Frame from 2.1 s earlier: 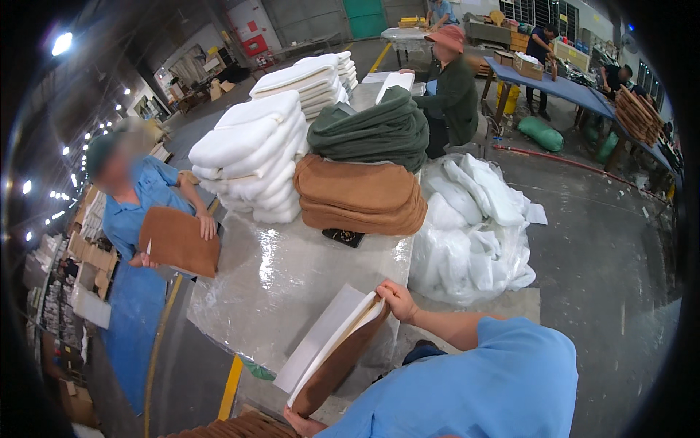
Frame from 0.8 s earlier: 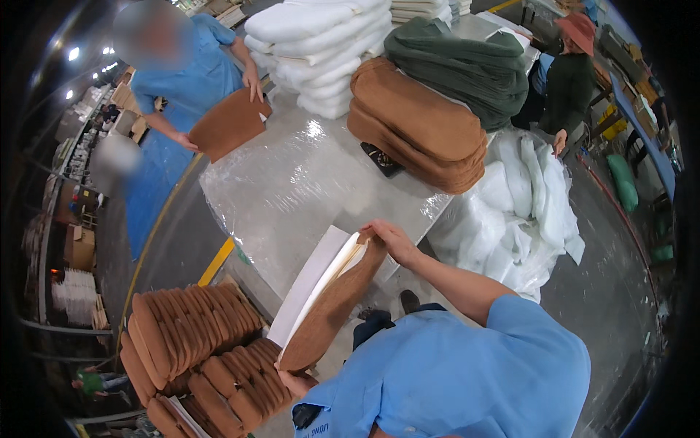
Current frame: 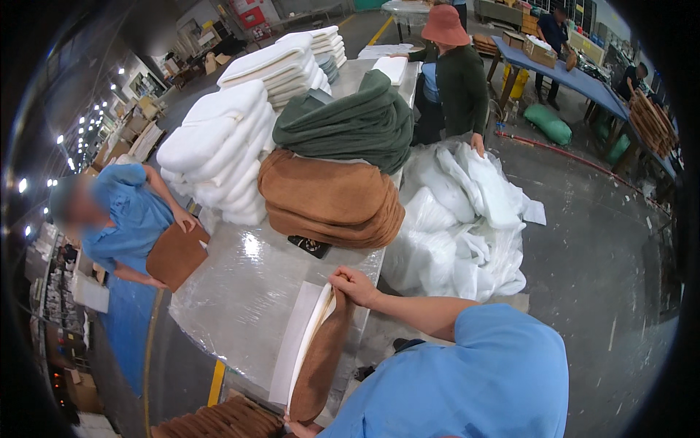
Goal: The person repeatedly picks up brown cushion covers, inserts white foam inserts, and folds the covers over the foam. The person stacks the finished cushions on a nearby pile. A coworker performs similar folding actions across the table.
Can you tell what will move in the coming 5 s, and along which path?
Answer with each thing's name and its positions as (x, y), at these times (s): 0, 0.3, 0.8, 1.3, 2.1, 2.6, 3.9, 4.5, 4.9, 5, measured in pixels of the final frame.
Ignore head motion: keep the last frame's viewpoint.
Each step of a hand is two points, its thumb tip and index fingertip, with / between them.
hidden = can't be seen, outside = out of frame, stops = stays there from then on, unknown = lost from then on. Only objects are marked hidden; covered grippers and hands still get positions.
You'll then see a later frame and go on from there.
left hand: (285, 411)/(283, 402) (282, 412)/(281, 403) (277, 408)/(277, 399) (277, 411)/(273, 400) (286, 407)/(281, 400) (275, 407)/(277, 401) (283, 422)/(286, 402) (282, 431)/(286, 412) (286, 429)/(290, 410) (287, 428)/(291, 409)
right hand: (329, 279)/(331, 282) (329, 277)/(332, 280) (335, 280)/(337, 283) (332, 280)/(335, 281) (336, 279)/(338, 281) (326, 286)/(331, 283) (347, 260)/(340, 277) (346, 271)/(336, 285) stops

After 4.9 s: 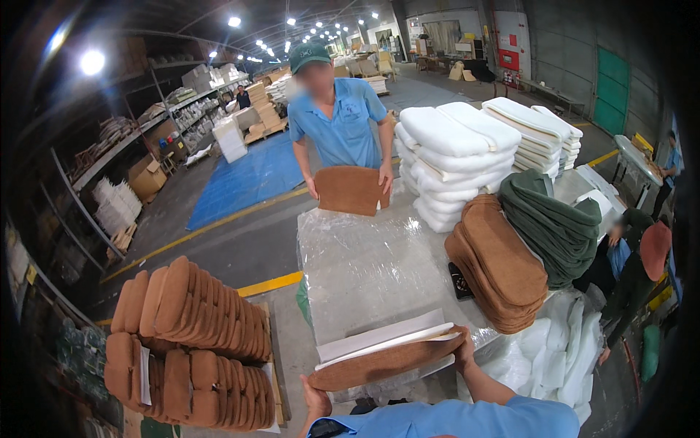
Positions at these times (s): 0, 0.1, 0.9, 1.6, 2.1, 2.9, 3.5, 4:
brown covered cushion: (385, 357) (385, 357) (394, 364) (381, 370) (382, 376) (336, 318) (302, 386) (199, 386)
left hand: (296, 373)/(315, 366) (298, 373)/(316, 366) (309, 380)/(328, 371) (295, 383)/(309, 380) (305, 354)/(313, 352) (330, 384)/(330, 353) (248, 401)/(258, 398) (186, 424)/(194, 423)
right hand: (466, 324)/(450, 324) (463, 327)/(451, 327) (468, 325)/(456, 330) (446, 340)/(443, 332) (457, 362)/(447, 359) (449, 347)/(428, 334) (359, 346)/(353, 340) (214, 344)/(219, 341)

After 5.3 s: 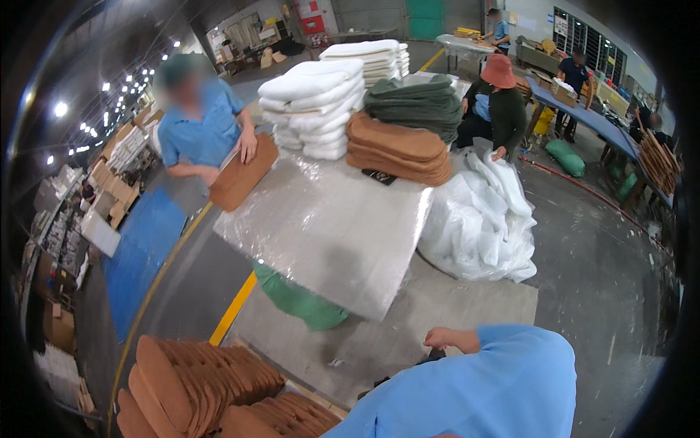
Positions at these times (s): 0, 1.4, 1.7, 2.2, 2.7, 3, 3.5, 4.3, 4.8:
white foam insert: (359, 49) (359, 49) (359, 49) (359, 49) (350, 55) (350, 56) (360, 57) (376, 229) (375, 235)
left hand: (308, 389)/(317, 392) (387, 242)/(389, 251) (386, 232)/(386, 242) (381, 213)/(383, 224) (379, 218)/(382, 229) (380, 222)/(383, 233) (353, 226)/(356, 234) (325, 282)/(332, 284) (319, 295)/(329, 307)
right hand: (422, 345)/(428, 346) (462, 204)/(460, 209) (419, 133)/(415, 136) (400, 50)/(398, 54) (380, 30)/(382, 39) (371, 36)/(374, 40) (402, 49)/(398, 49) (412, 193)/(402, 194) (413, 188)/(413, 197)

